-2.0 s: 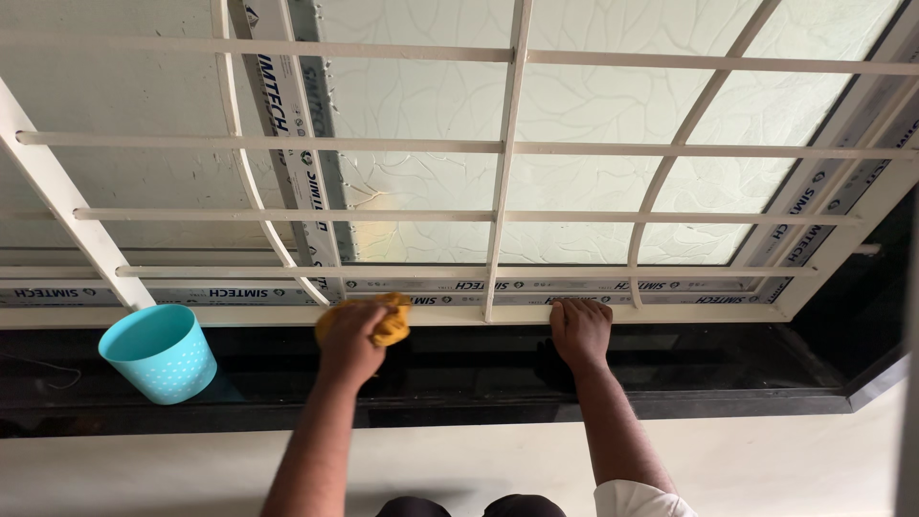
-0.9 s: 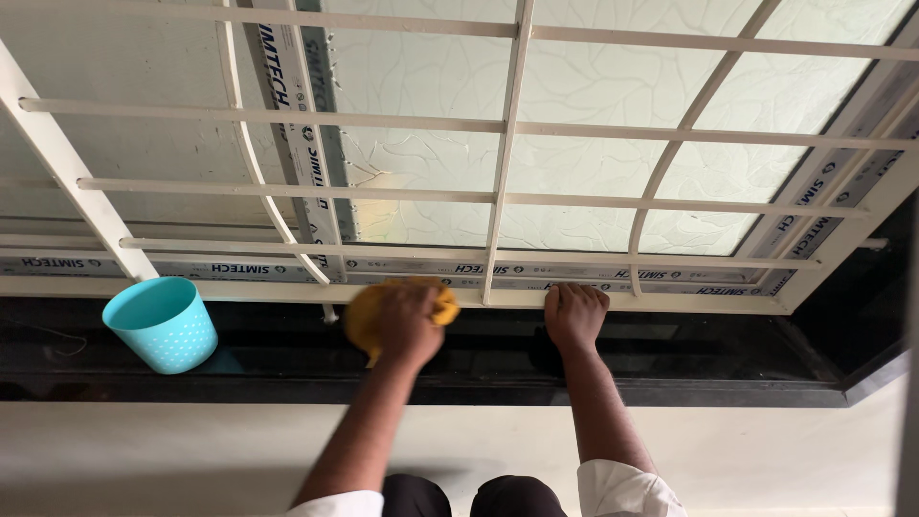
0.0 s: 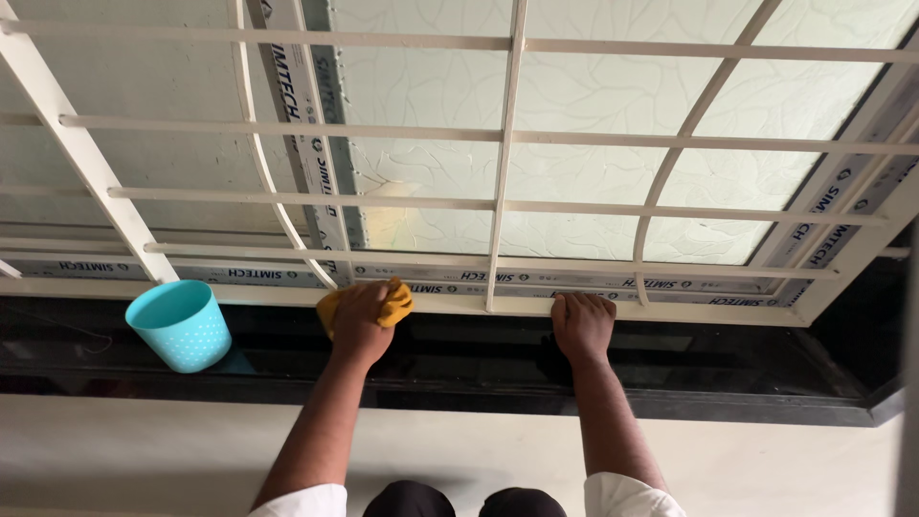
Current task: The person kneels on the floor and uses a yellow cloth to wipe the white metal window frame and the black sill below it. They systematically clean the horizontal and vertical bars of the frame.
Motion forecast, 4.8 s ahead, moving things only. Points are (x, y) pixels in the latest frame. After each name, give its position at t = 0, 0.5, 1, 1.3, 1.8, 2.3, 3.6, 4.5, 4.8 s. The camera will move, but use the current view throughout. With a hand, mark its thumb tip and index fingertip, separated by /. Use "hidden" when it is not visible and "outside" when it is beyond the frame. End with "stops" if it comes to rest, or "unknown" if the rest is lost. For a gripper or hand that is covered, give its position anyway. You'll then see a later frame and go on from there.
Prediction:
yellow cloth: (368, 306) (354, 304) (351, 301) (347, 301) (347, 298) (352, 303) (442, 306) (418, 339) (481, 357)
left hand: (391, 301)/(391, 288) (378, 304)/(370, 284) (374, 306)/(367, 282) (362, 314)/(355, 288) (364, 312)/(353, 281) (385, 300)/(372, 285) (472, 320)/(474, 301) (453, 356)/(450, 344) (511, 378)/(506, 358)

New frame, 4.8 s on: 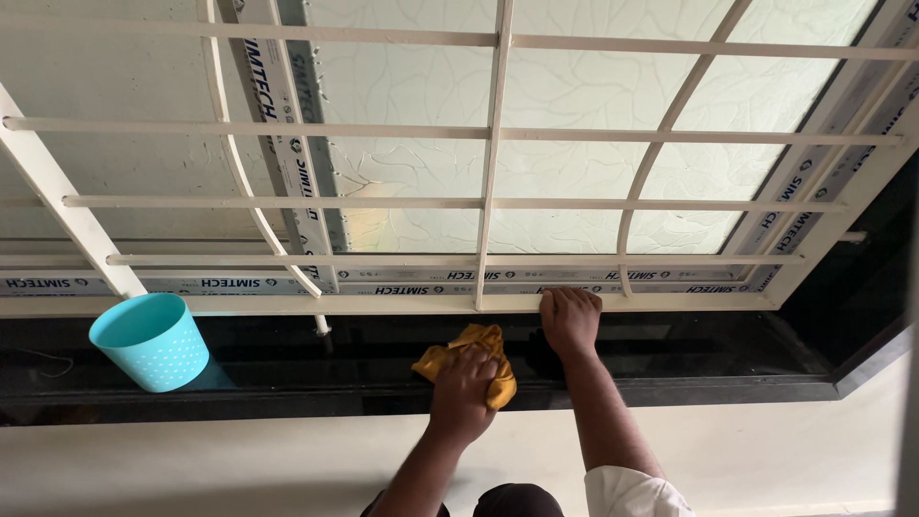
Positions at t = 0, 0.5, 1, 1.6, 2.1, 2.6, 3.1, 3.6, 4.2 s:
yellow cloth: (468, 362) (304, 363) (428, 361) (473, 364) (458, 341) (579, 331) (459, 331) (626, 336) (460, 359)
left hand: (499, 381)/(493, 361) (344, 371)/(336, 356) (479, 383)/(456, 360) (449, 345)/(460, 318) (402, 336)/(399, 334) (398, 346)/(380, 329) (395, 347)/(374, 322) stops
right hand: (549, 294)/(547, 296) (550, 294)/(546, 297) (549, 294)/(546, 297) (501, 343)/(507, 325) (429, 366)/(434, 343) (531, 335)/(550, 303) (447, 346)/(447, 328) (581, 339)/(603, 315) (429, 403)/(435, 367)

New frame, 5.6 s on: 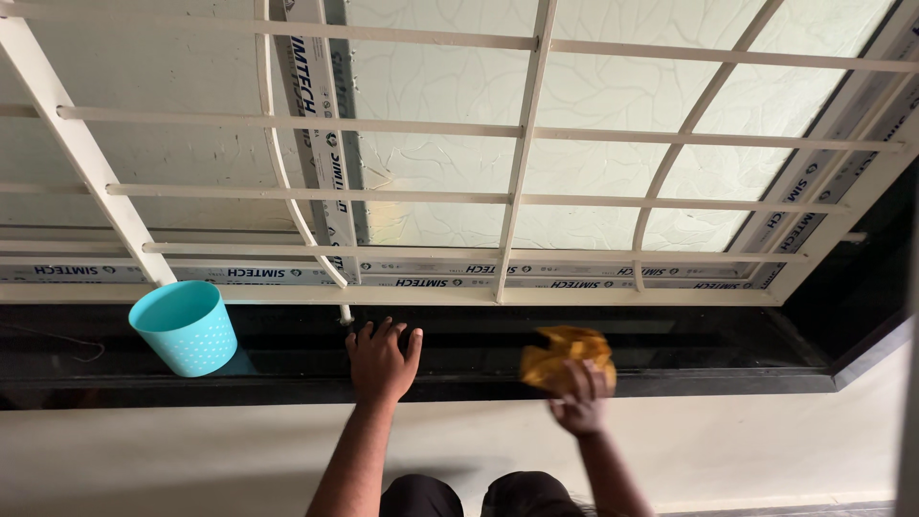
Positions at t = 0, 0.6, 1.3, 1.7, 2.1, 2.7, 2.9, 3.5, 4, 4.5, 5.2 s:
yellow cloth: (569, 360) (492, 351) (600, 351) (530, 347) (432, 350) (324, 356) (430, 351) (298, 358) (265, 354) (281, 352) (402, 355)
left hand: (418, 332)/(401, 325) (419, 333)/(407, 324) (409, 341)/(405, 318) (479, 363)/(464, 336) (486, 373)/(465, 345) (360, 361)/(351, 352) (473, 373)/(460, 355) (334, 375)/(322, 353) (282, 360)/(277, 350) (309, 358)/(302, 350) (440, 376)/(428, 358)
right hand: (547, 391)/(549, 371) (452, 394)/(466, 358) (580, 374)/(583, 353) (529, 368)/(522, 331) (567, 325)/(564, 321) (555, 334)/(561, 332) stops

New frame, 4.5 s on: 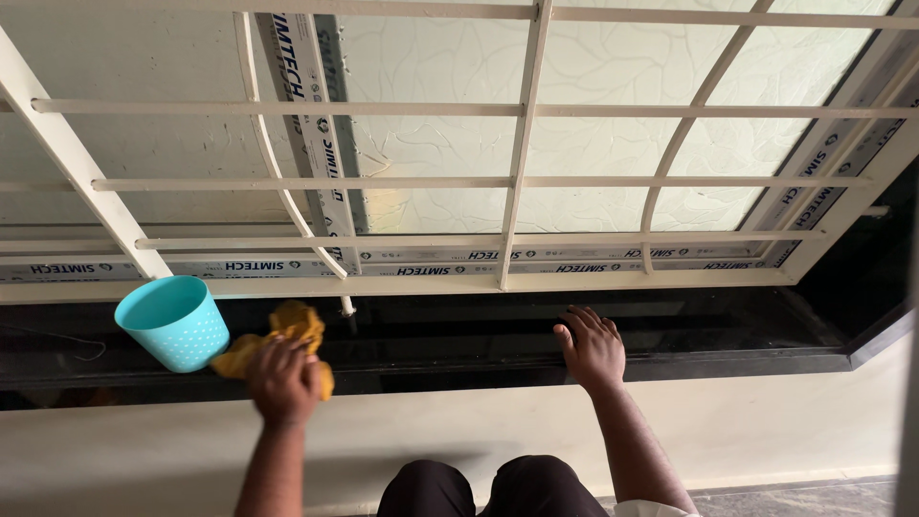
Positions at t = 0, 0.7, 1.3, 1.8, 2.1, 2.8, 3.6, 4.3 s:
yellow cloth: (280, 348) (404, 347) (262, 358) (357, 352) (451, 332) (378, 334) (477, 336) (511, 311)
left hand: (309, 353)/(302, 345) (443, 368)/(430, 350) (296, 371)/(285, 355) (398, 352)/(389, 343) (514, 355)/(486, 327) (419, 323)/(405, 316) (480, 305)/(490, 303) (400, 315)/(377, 297)
right hand: (557, 326)/(566, 314) (557, 326)/(562, 315) (559, 327)/(565, 312) (558, 327)/(565, 313) (558, 328)/(564, 314) (557, 327)/(564, 316) (554, 327)/(554, 317) (490, 336)/(494, 311)

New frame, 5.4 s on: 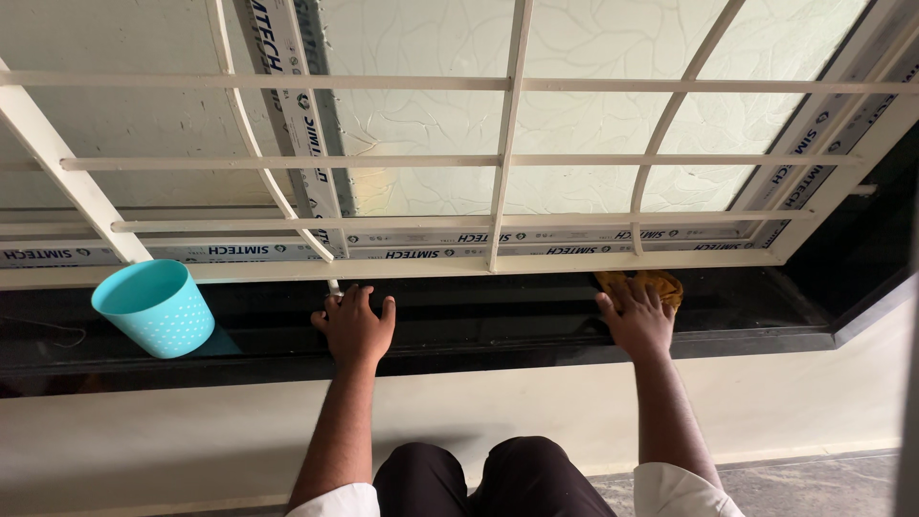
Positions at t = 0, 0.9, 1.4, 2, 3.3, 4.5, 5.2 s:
yellow cloth: (640, 293) (538, 306) (656, 316) (574, 332) (680, 333) (632, 328) (490, 329)
right hand: (599, 297)/(614, 278) (532, 342)/(528, 318) (646, 343)/(647, 330) (560, 356)/(548, 353) (657, 346)/(651, 339) (622, 317)/(619, 311) (469, 346)/(470, 328)

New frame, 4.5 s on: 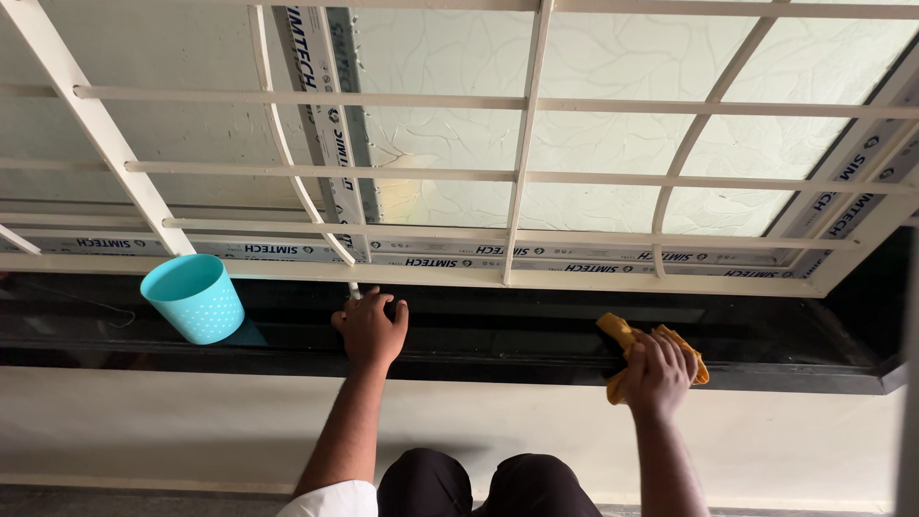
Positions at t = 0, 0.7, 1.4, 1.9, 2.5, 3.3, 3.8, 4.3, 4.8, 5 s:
yellow cloth: (653, 355) (505, 343) (524, 346) (467, 346) (507, 344) (306, 324) (402, 329) (300, 319) (303, 304) (303, 303)
left hand: (402, 305)/(388, 301) (399, 303)/(388, 299) (403, 304)/(401, 302) (497, 386)/(471, 332) (542, 374)/(525, 342) (329, 330)/(318, 330) (420, 336)/(412, 332) (305, 308)/(309, 301) (327, 298)/(323, 280) (326, 294)/(322, 284)
right hand: (643, 342)/(641, 336) (484, 358)/(486, 340) (483, 365)/(500, 334) (478, 367)/(475, 335) (569, 313)/(575, 315) (567, 314)/(573, 317) (566, 313)/(571, 318) (564, 313)/(570, 315) (564, 313)/(571, 315) (563, 315)/(582, 294)

